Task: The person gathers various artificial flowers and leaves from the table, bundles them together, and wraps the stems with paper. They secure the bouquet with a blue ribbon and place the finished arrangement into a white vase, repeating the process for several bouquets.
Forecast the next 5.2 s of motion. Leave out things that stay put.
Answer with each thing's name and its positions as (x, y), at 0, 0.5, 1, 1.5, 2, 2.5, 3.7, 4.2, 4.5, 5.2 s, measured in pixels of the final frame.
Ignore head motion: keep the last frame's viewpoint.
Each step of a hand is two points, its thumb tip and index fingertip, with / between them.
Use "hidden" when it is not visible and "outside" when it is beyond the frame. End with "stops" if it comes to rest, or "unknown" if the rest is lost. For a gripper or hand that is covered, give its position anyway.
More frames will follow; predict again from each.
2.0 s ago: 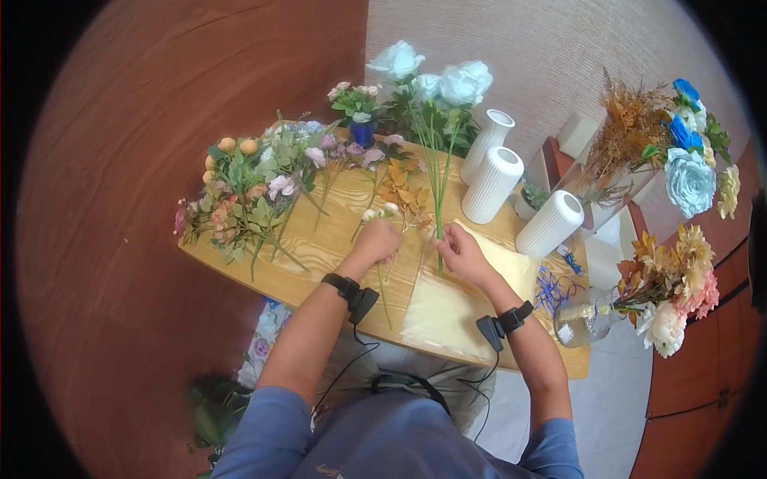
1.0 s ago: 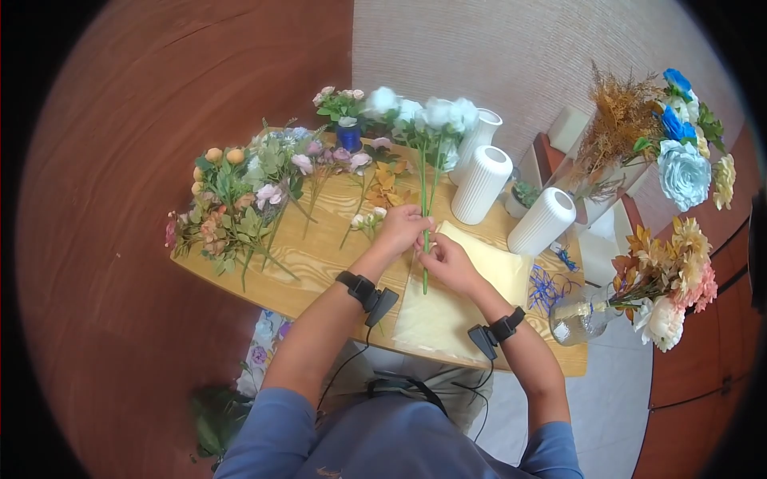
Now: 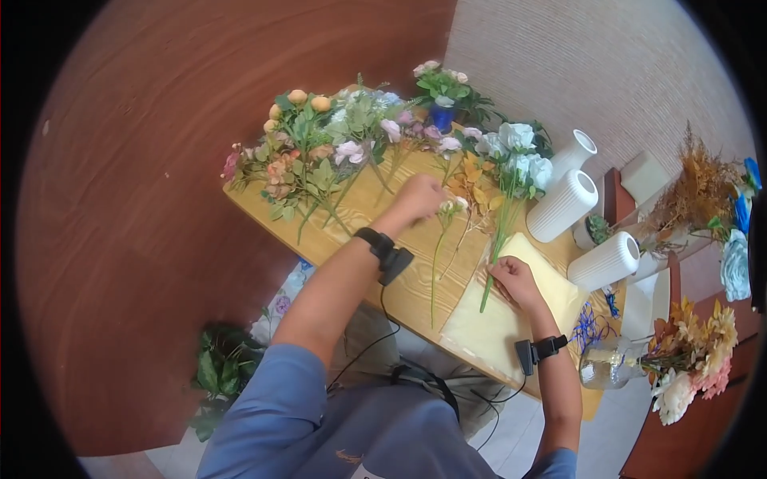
light blue rose bunch: (512, 180) (513, 180) (521, 187) (520, 189) (517, 183) (520, 183) (516, 180) (515, 178) (519, 177) (522, 167)
pink peony stem with bud: (453, 156) (452, 157) (495, 135) (503, 125) (456, 116) (447, 131) (450, 170) stops
green sprig with small white flowers: (363, 120) (363, 120) (363, 120) (363, 120) (363, 120) (363, 120) (366, 119) (366, 100) (357, 98) (425, 83)
left hand: (445, 195)/(440, 201) (434, 204)/(429, 206) (433, 200)/(433, 192) (444, 198)/(445, 200) (441, 191)/(439, 197) (429, 197)/(426, 204) (392, 181)/(390, 182) (402, 173)/(395, 175) (404, 174)/(396, 177) (426, 179)/(417, 177)

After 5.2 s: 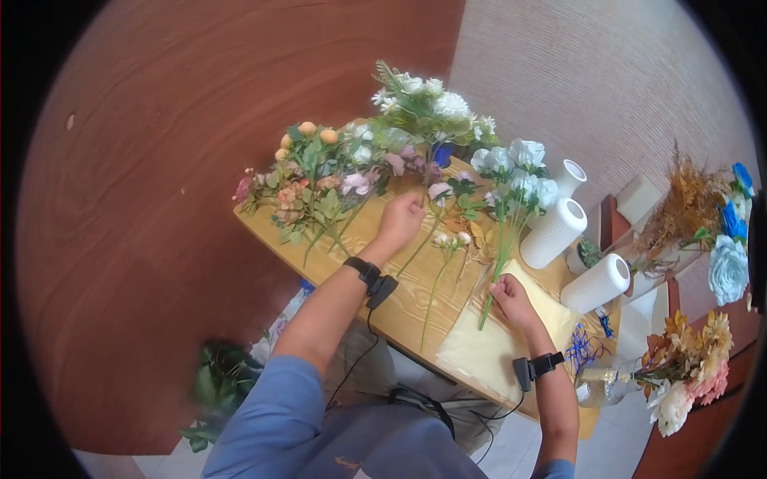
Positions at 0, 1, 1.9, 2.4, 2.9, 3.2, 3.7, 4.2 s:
light blue rose bunch: (513, 198) (502, 207) (502, 206) (525, 180) (544, 165) (536, 166) (532, 169) (537, 160)
pink peony stem with two blooms: (366, 182) (366, 182) (362, 156) (378, 135) (480, 127) (497, 141) (508, 145) (511, 150)
green sprig with small white flowers: (425, 120) (420, 171) stops
left hand: (424, 210)/(417, 208) (393, 230)/(391, 231) (365, 206)/(362, 205) (390, 191)/(388, 187) (492, 204)/(486, 198) (503, 214)/(498, 207) (503, 223)/(501, 208) (508, 228)/(507, 213)
right hand: (491, 285)/(493, 288) (486, 287)/(490, 292) (486, 285)/(490, 290) (491, 277)/(495, 277) (489, 265)/(494, 258) (484, 275)/(488, 265) (480, 281)/(482, 269) (482, 281)/(481, 272)

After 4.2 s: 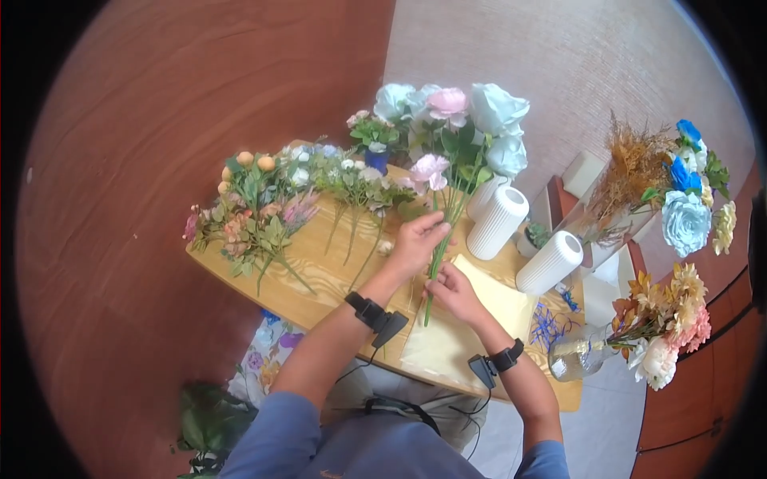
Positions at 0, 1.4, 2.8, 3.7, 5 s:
light blue rose bunch: (465, 156) (504, 161) (507, 170) (510, 192) (508, 151)
pink peony stem with two blooms: (441, 150) (483, 167) (493, 175) (460, 167) (477, 137)
yellow-orange bud bunch: (247, 175) (247, 175) (246, 159) (251, 167) (251, 167)
white three-bloom flower stem: (298, 168) (298, 168) (298, 168) (298, 168) (302, 61)
left hand: (445, 226)/(443, 212) (253, 208)/(251, 206) (244, 188)/(242, 192) (281, 201)/(275, 206) (325, 127)/(326, 113)
right hand: (429, 281)/(427, 273) (448, 255)/(460, 280) (454, 262)/(469, 288) (461, 259)/(468, 284) (459, 224)/(471, 255)

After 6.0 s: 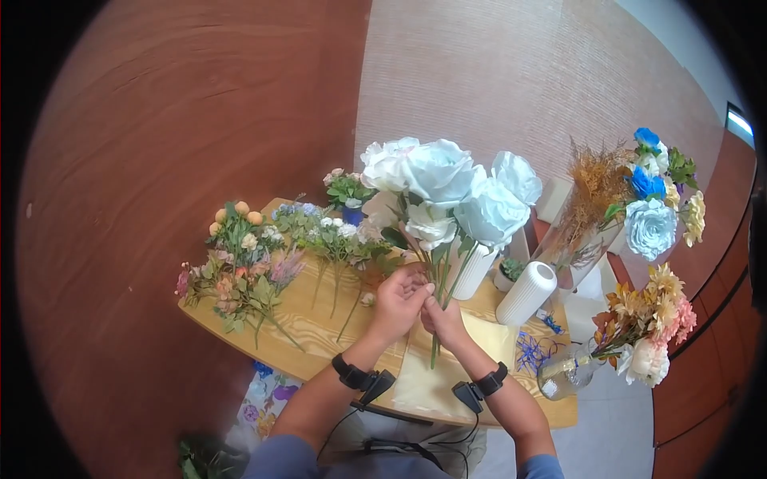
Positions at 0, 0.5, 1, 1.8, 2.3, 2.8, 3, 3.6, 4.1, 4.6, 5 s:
light blue rose bunch: (453, 216) (462, 217) (451, 213) (460, 211) (472, 216) (486, 215) (487, 212) (487, 208) (487, 217) (482, 215) (489, 212)
pink peony stem with bud: (374, 266) (374, 266) (374, 266) (374, 266) (374, 266) (367, 241) (361, 226) (350, 206) (357, 241) (360, 248) (360, 248)
pink peony stem with two blooms: hidden hidden hidden (419, 236) (431, 240) (446, 239) (446, 238) (453, 245) (446, 239) (441, 238) (447, 236)
green sprig with small white flowers: (338, 242) (338, 242) (338, 242) (310, 219) (300, 238) stops
white three-bloom flower stem: (405, 204) (419, 194) (429, 189) (446, 187) (446, 185) (468, 188) (473, 187) (441, 187) (458, 189) (451, 192) (460, 187)
left hand: (430, 286)/(426, 267) (430, 284)/(428, 261) (388, 273)/(387, 266) (314, 270)/(310, 275) (306, 275)/(302, 270) (356, 304)/(350, 304) (360, 295)/(352, 296) (345, 277)/(337, 277) (341, 290)/(335, 288) (390, 326)/(377, 326) (402, 318)/(399, 324)
right hand: (428, 294)/(426, 302) (425, 297)/(424, 299) (434, 288)/(433, 310) (443, 286)/(446, 316) (451, 291)/(453, 316) (465, 289)/(464, 315) (466, 287)/(463, 314) (456, 283)/(457, 301) (461, 284)/(462, 309) stops

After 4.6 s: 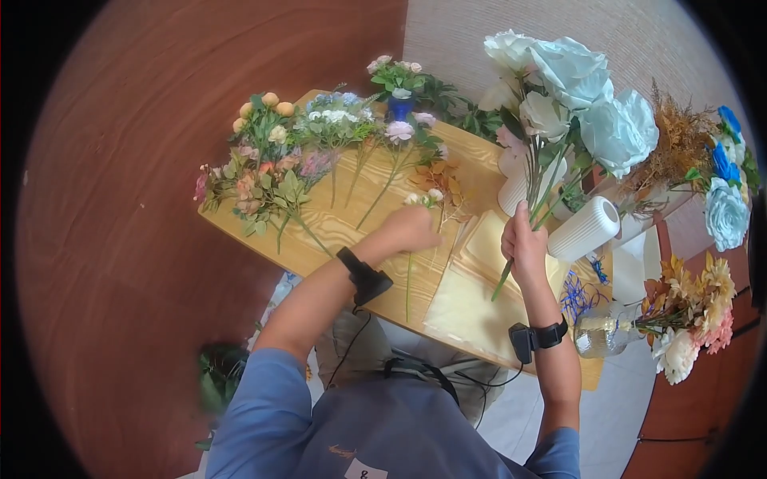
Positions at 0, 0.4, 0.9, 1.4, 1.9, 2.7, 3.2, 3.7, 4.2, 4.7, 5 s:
light blue rose bunch: (563, 126) (572, 124) (576, 117) (564, 122) (558, 116) (539, 117) (538, 128) (575, 126) (590, 128) (577, 115) (581, 109)
pink peony stem with bud: (407, 144) (407, 144) (407, 144) (407, 144) (407, 144) (407, 144) (407, 144) (407, 144) (407, 144) (407, 127) (403, 64)
pink peony stem with two blooms: (511, 141) (519, 140) (522, 129) hidden hidden hidden hidden (513, 143) (525, 144) (522, 144) (520, 126)
white three-bloom flower stem: (523, 93) (536, 90) (538, 79) (530, 83) (500, 63) (483, 80) (524, 93) (563, 109) (580, 101) (582, 101) (568, 78)
orange leaf branch: (439, 183) (449, 189) (461, 122) (505, 100) (554, 119) (552, 120) (420, 52) (362, 118) (362, 141) stops
left hand: (434, 237)/(419, 235) (449, 229)/(445, 236) (473, 212)/(472, 213) (501, 218)/(501, 217) (508, 229)/(507, 227) (506, 227)/(506, 227) (446, 176)/(446, 170) (346, 180)/(343, 184) (352, 200)/(346, 201) (386, 199)/(379, 199) (421, 185)/(416, 183)
right hand: (523, 202)/(518, 231) (529, 201)/(524, 232) (533, 191)/(528, 221) (541, 196)/(517, 225) (545, 201)/(509, 221) (522, 196)/(503, 222) (524, 189)/(501, 217) (508, 201)/(514, 229) (515, 207)/(527, 244) (517, 210)/(527, 245) (522, 192)/(521, 230)

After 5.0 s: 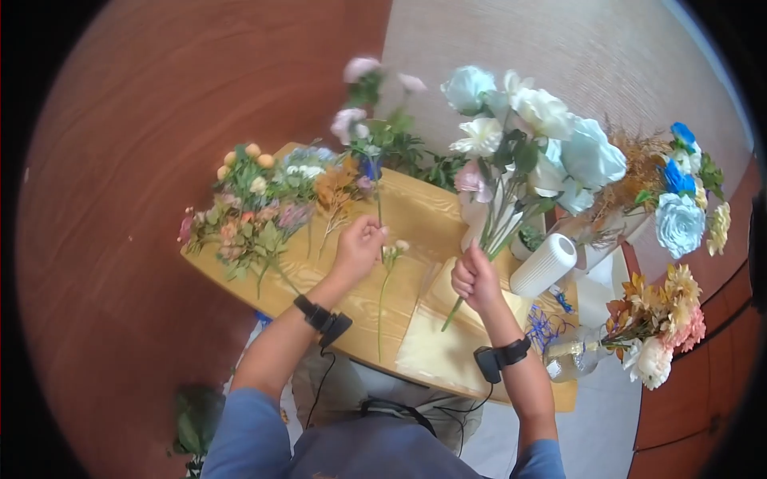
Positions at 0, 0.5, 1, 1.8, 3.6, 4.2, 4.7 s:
light blue rose bunch: (527, 158) (505, 162) (488, 166) (487, 171) hidden hidden (514, 171)
pink peony stem with bud: (374, 126) (437, 131) (479, 150) (493, 158) hidden hidden (543, 188)
green sprig with small white flowers: (304, 182) (304, 182) (304, 182) (304, 182) (320, 160) (361, 163) (355, 209)
white three-bloom flower stem: (515, 132) (478, 121) (443, 113) (433, 112) hidden hidden (463, 112)
orange leaf branch: (336, 192) (336, 192) (336, 192) (336, 192) (352, 195) (397, 244) (397, 244)
left hand: (388, 236)/(384, 235) (451, 280)/(444, 274) (454, 277)/(452, 275) (450, 279)/(448, 276) (347, 227)/(343, 233) (354, 234)/(353, 237) (320, 251)/(315, 253)
right hand: (477, 238)/(478, 271) (498, 229)/(465, 255) (492, 231)/(458, 257) (462, 239)/(453, 259) unknown

